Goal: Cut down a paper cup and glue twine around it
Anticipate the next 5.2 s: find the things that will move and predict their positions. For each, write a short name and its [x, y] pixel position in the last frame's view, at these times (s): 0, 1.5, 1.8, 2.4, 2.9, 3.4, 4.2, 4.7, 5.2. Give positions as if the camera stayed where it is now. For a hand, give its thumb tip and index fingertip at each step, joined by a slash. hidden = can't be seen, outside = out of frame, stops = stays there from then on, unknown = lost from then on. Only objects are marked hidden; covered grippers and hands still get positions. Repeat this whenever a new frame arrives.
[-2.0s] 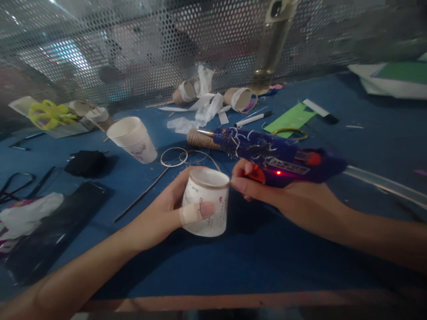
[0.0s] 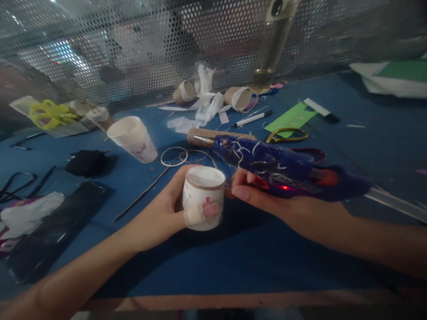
cut-down white paper cup: [204, 198] [180, 196] [176, 194] [175, 192] [176, 189] [175, 188] [174, 188] [177, 191] [176, 194]
blue hot glue gun: [287, 171] [308, 179] [302, 208] [298, 208] [296, 211] [296, 214] [297, 213] [299, 218] [300, 211]
strand of jute twine: [228, 187] [215, 205] [212, 200] [214, 196] [214, 198] [214, 199] [214, 197] [214, 203] [211, 205]
left hand: [216, 209]/[212, 177] [174, 201]/[193, 170] [168, 199]/[189, 168] [170, 196]/[186, 167] [181, 194]/[186, 165] [181, 194]/[184, 162] [180, 195]/[183, 162] [177, 199]/[187, 166] [164, 199]/[187, 169]
right hand: [228, 186]/[239, 192] [244, 193]/[245, 188] [259, 213]/[273, 218] [258, 196]/[279, 202] [260, 186]/[274, 206] [259, 186]/[274, 203] [261, 186]/[277, 203] [263, 189]/[278, 208] [263, 185]/[280, 204]

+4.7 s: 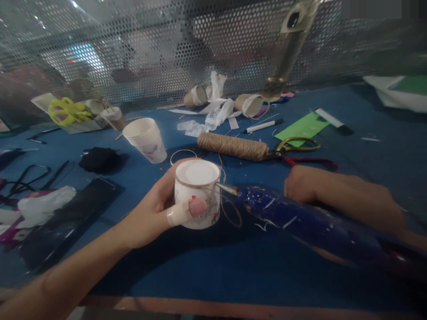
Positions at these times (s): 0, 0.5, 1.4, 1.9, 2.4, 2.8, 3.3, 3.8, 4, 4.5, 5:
cut-down white paper cup: [197, 194] [197, 196] [199, 197] [199, 194] [200, 194] [199, 196] [197, 199] [206, 195] stops
blue hot glue gun: [324, 229] [325, 223] [324, 224] [323, 224] [323, 226] [322, 223] [323, 208] [322, 200] [316, 212] [322, 210] [321, 198]
strand of jute twine: [235, 208] [232, 210] [228, 212] [221, 210] [214, 211] [211, 212] [204, 209] [236, 212] [240, 209] [243, 197] [241, 197]
left hand: [199, 202]/[206, 169] [187, 200]/[206, 172] [197, 199]/[209, 171] [197, 198]/[208, 172] [196, 198]/[210, 173] [192, 198]/[208, 174] [191, 198]/[215, 180] [220, 199]/[212, 173] [227, 202]/[214, 173] [227, 205]/[213, 172] [228, 204]/[215, 176]
right hand: [285, 198]/[300, 218] [284, 193]/[302, 214] [285, 198]/[302, 213] [290, 200]/[301, 213] [287, 199]/[300, 213] [286, 202]/[300, 215] [279, 201]/[297, 211] [250, 212]/[263, 199] [244, 222]/[259, 197] [254, 197]/[264, 198] [251, 197]/[264, 190]

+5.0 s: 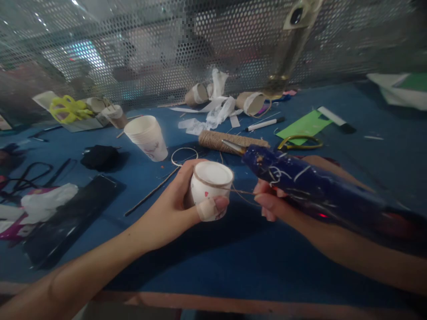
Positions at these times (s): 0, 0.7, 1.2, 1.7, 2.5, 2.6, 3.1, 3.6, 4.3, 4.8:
cut-down white paper cup: [211, 190] [214, 197] [217, 202] [219, 205] [224, 207] [225, 208] [227, 211] [228, 211] [232, 212] [228, 201]
blue hot glue gun: [327, 193] [324, 182] [325, 181] [323, 181] [321, 182] [322, 182] [323, 185] [327, 187] stops
strand of jute twine: [244, 193] [246, 190] [247, 191] [248, 194] [254, 193] stops
left hand: [231, 200]/[218, 172] [229, 199]/[224, 179] [230, 205]/[227, 182] [240, 208]/[231, 184] [234, 213]/[233, 187] [234, 214]/[233, 186] [235, 216]/[237, 188] [236, 218]/[236, 188] [240, 226]/[243, 189] [242, 232]/[239, 181]
right hand: [255, 193]/[268, 186] [255, 191]/[259, 198] [252, 190]/[258, 195] [253, 191]/[267, 204] [255, 191]/[268, 198] [255, 190]/[270, 197] [255, 191]/[265, 194] [258, 193]/[272, 196] [259, 193]/[278, 197] [259, 196]/[281, 197]

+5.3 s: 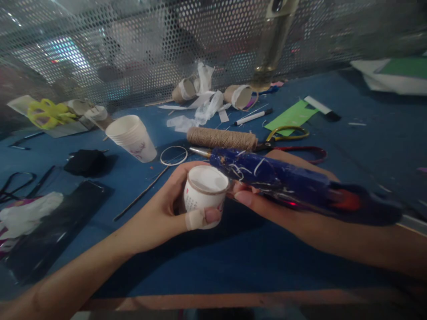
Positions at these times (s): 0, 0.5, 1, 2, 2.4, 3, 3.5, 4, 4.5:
cut-down white paper cup: [205, 196] [199, 192] [181, 183] [177, 185] [175, 185] [177, 185] [177, 185] [181, 186] [179, 189]
blue hot glue gun: [298, 182] [299, 183] [309, 196] [301, 213] [303, 215] [300, 220] stops
strand of jute twine: [231, 191] [228, 191] [216, 182] [212, 199] [213, 198] [213, 201] [214, 200] [209, 201] [204, 203]
left hand: [216, 215]/[211, 169] [197, 196]/[209, 171] [181, 181]/[190, 157] [178, 196]/[176, 155] [179, 199]/[174, 155] [183, 199]/[178, 155] [182, 196]/[178, 155] [184, 199]/[185, 158] [180, 202]/[189, 163]
right hand: [235, 192]/[254, 192] [237, 192]/[252, 188] [240, 201]/[249, 196] [260, 199]/[279, 215] [266, 187]/[279, 204] [269, 188]/[287, 208] [266, 192]/[283, 207] [269, 201]/[281, 202] [266, 192]/[283, 206]

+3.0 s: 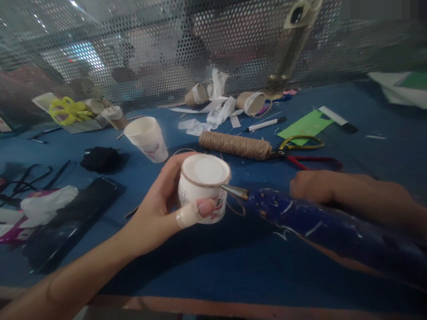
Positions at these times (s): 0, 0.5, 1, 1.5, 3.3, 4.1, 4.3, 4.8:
cut-down white paper cup: [204, 188] [203, 188] [205, 189] [203, 192] [205, 197] stops
strand of jute twine: [240, 207] [241, 206] [233, 206] [228, 208] [220, 210] [217, 207] stops
left hand: [210, 202]/[205, 159] [208, 200]/[205, 159] [209, 203]/[209, 162] [207, 205]/[211, 168] [206, 213]/[214, 170] [203, 205]/[217, 175] [204, 207]/[216, 176] [202, 211]/[215, 171]
right hand: [297, 198]/[316, 219] [293, 202]/[311, 219] [293, 211]/[307, 213] [292, 201]/[309, 217] [325, 198]/[318, 220] [296, 192]/[318, 220] [296, 206]/[317, 219] [298, 198]/[317, 222]

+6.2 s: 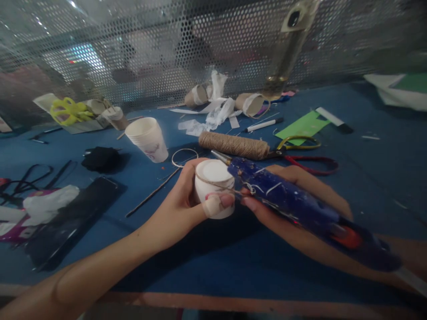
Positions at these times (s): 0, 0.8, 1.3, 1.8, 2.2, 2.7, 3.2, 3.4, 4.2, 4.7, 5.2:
cut-down white paper cup: [215, 188] [210, 187] [215, 195] [217, 200] [215, 197] [213, 192] [213, 192] [213, 191] [212, 193] [213, 194] [214, 197]
blue hot glue gun: [308, 212] [318, 193] [310, 179] [312, 178] [315, 180] [315, 185] [316, 205] [321, 202] [321, 191] hidden hidden
strand of jute twine: [236, 192] [239, 191] [241, 189] [243, 188] [242, 190] [240, 192] [239, 205] [240, 203] [241, 197] hidden hidden
left hand: [236, 199]/[219, 168] [229, 195]/[213, 168] [234, 198]/[220, 177] [231, 201]/[226, 182] [230, 195]/[225, 179] [229, 192]/[220, 177] [227, 200]/[217, 175] [223, 201]/[215, 177] [227, 195]/[216, 179] [229, 199]/[218, 179] [229, 202]/[221, 179]
right hand: [249, 197]/[257, 190] [248, 189]/[254, 188] [246, 184]/[257, 192] [248, 186]/[259, 191] [249, 188]/[261, 195] [248, 194]/[249, 188] [249, 213]/[263, 203] [252, 208]/[265, 201] [251, 203]/[259, 194] unknown

